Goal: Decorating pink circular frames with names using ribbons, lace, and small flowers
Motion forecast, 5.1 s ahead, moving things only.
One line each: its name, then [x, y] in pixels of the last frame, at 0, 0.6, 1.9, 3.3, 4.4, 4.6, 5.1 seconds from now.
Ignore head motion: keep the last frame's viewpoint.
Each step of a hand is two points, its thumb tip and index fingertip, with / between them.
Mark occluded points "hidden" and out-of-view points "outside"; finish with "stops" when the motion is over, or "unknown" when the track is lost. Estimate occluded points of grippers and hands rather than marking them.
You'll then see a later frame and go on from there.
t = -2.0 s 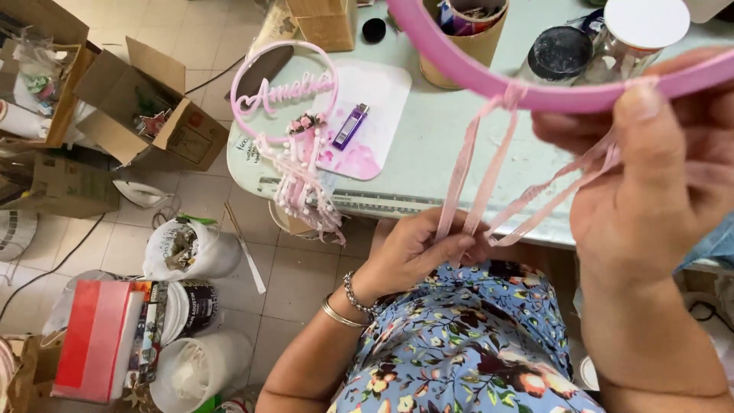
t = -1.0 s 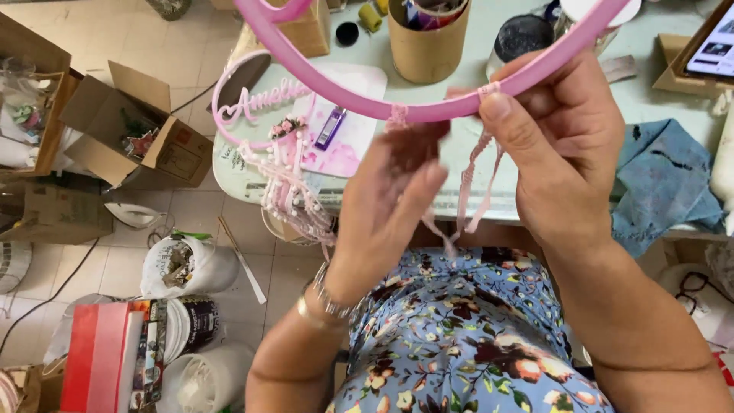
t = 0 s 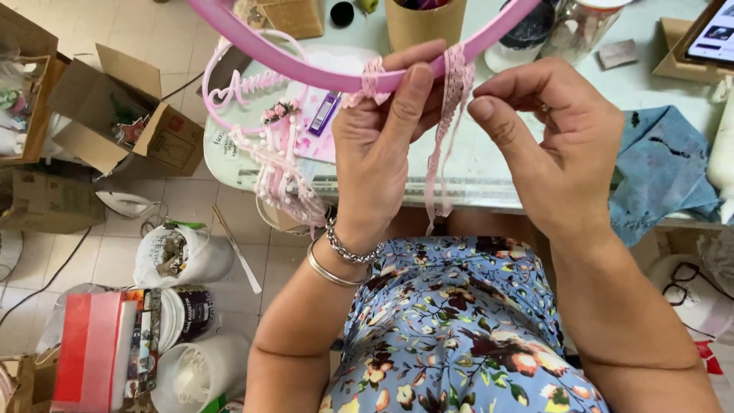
pink Alma name hoop: [367, 40] [386, 43] [451, 94] [443, 165] stops
pink lace ribbon: [447, 120] [462, 124] [472, 215] [472, 230] [469, 235] stops
pink lace ribbon: [367, 86] [366, 74] [410, 193] [415, 206] stops
left hand: [424, 80]/[441, 50] [426, 66]/[444, 36] [450, 210]/[465, 197] [465, 239]/[464, 217] [468, 247]/[473, 246] [470, 241]/[476, 244] [467, 240]/[468, 236]
right hand: [475, 102]/[488, 87] [485, 85]/[494, 81] [468, 231]/[483, 222] [475, 245]/[475, 248] [478, 252]/[474, 254] [479, 243]/[479, 242] [478, 237]/[478, 235]

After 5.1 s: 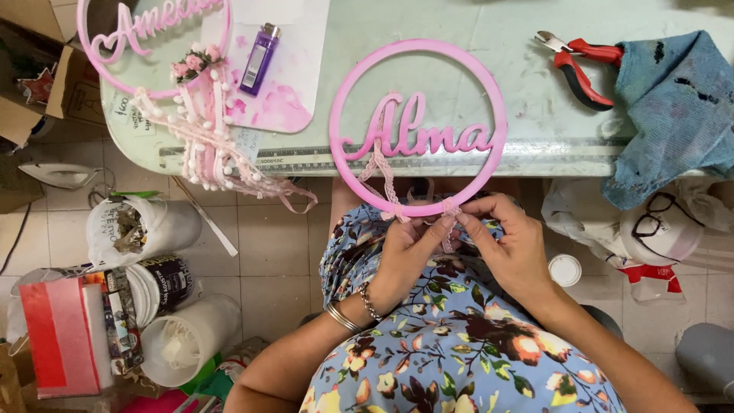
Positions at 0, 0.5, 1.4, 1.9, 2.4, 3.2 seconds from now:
pink lace ribbon: [450, 218] [450, 215] [453, 213] [483, 213] [577, 193] [569, 200]
right hand: [464, 216]/[463, 212] [471, 213]/[466, 212] [461, 232]/[476, 234] [528, 248]/[517, 212] outside [470, 201]/[474, 200]

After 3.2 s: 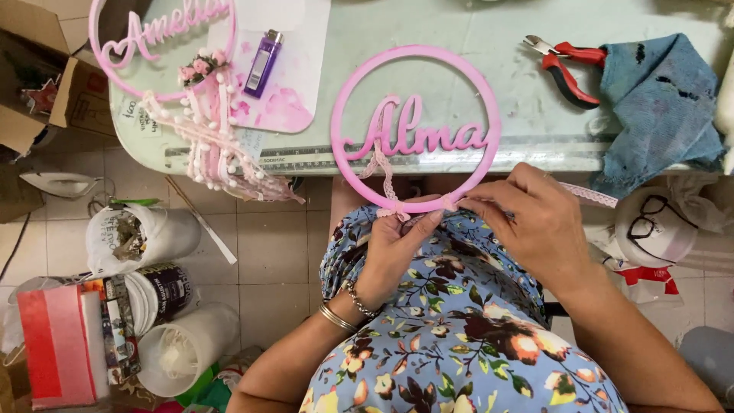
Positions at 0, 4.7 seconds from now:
pink Alma name hoop: [415, 128] outside
pink lace ribbon: [562, 190] [446, 170]
pink lace ribbon: [383, 178] [326, 195]
left hand: [448, 205]/[450, 196] [274, 136]/[272, 157]

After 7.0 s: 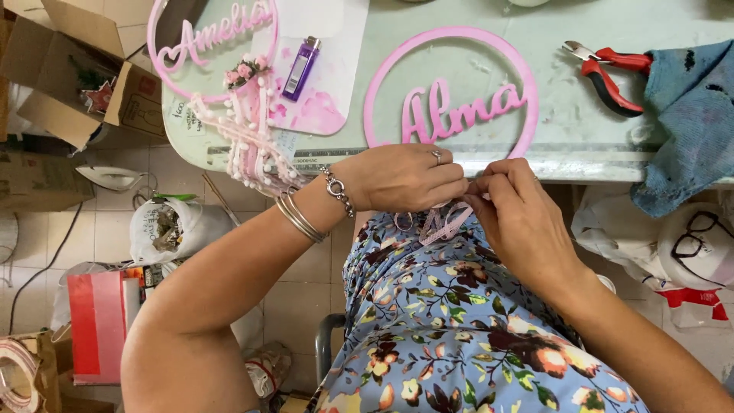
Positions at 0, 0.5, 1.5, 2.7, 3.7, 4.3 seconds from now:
pink Alma name hoop: [451, 111] [430, 114] [440, 116] [440, 117] [453, 117] [456, 118]
pink lace ribbon: [451, 225] [450, 223] [438, 228] [445, 226] [454, 218] [462, 212]
left hand: [457, 186]/[454, 182] [451, 205]/[462, 186] [460, 189]/[455, 190] [467, 192]/[470, 180] [459, 199]/[457, 189] [457, 194]/[464, 192]
right hand: [470, 193]/[478, 190] [469, 194]/[480, 193] [486, 180]/[496, 175] [483, 199]/[492, 165] [498, 188]/[503, 164] [500, 189]/[501, 168]

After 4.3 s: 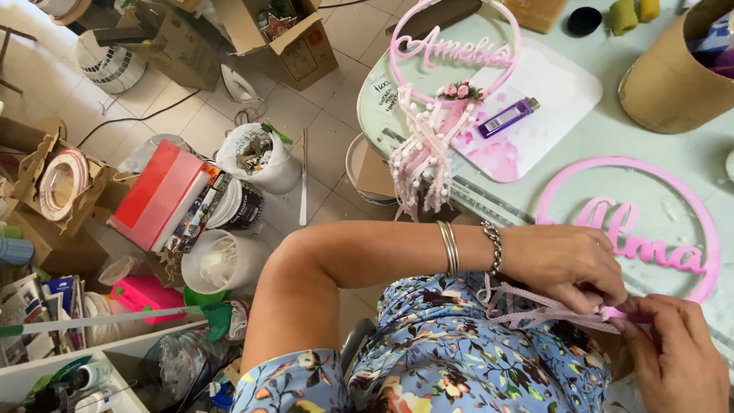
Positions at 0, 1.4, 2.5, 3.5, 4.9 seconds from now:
pink Alma name hoop: [627, 239] [684, 235] [658, 235] [656, 245] [663, 244]
pink lace ribbon: [568, 318] [675, 331] stops
pink lace ribbon: [513, 296] [553, 306] [550, 314] [549, 319] [554, 326]
left hand: [597, 303]/[605, 306] [615, 293]/[628, 288] [595, 301]/[615, 294] [582, 290]/[591, 292] [592, 300]/[604, 294]
right hand: [620, 323]/[631, 304] [578, 325]/[567, 324] [595, 320]/[591, 332] [604, 320]/[596, 307] [603, 331]/[598, 315]

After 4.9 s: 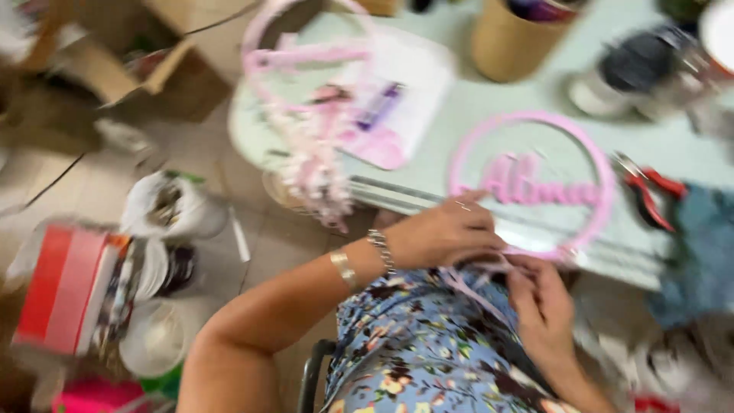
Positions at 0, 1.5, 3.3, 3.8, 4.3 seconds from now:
pink lace ribbon: [562, 255] [527, 266] hidden hidden outside
pink lace ribbon: [479, 285] [485, 275] [431, 64] [514, 83] hidden
left hand: [494, 254]/[502, 245] [476, 227]/[492, 233] [426, 211]/[433, 224] [469, 396]/[486, 352] unknown
right hand: [515, 276]/[508, 263] [587, 189]/[619, 201] unknown

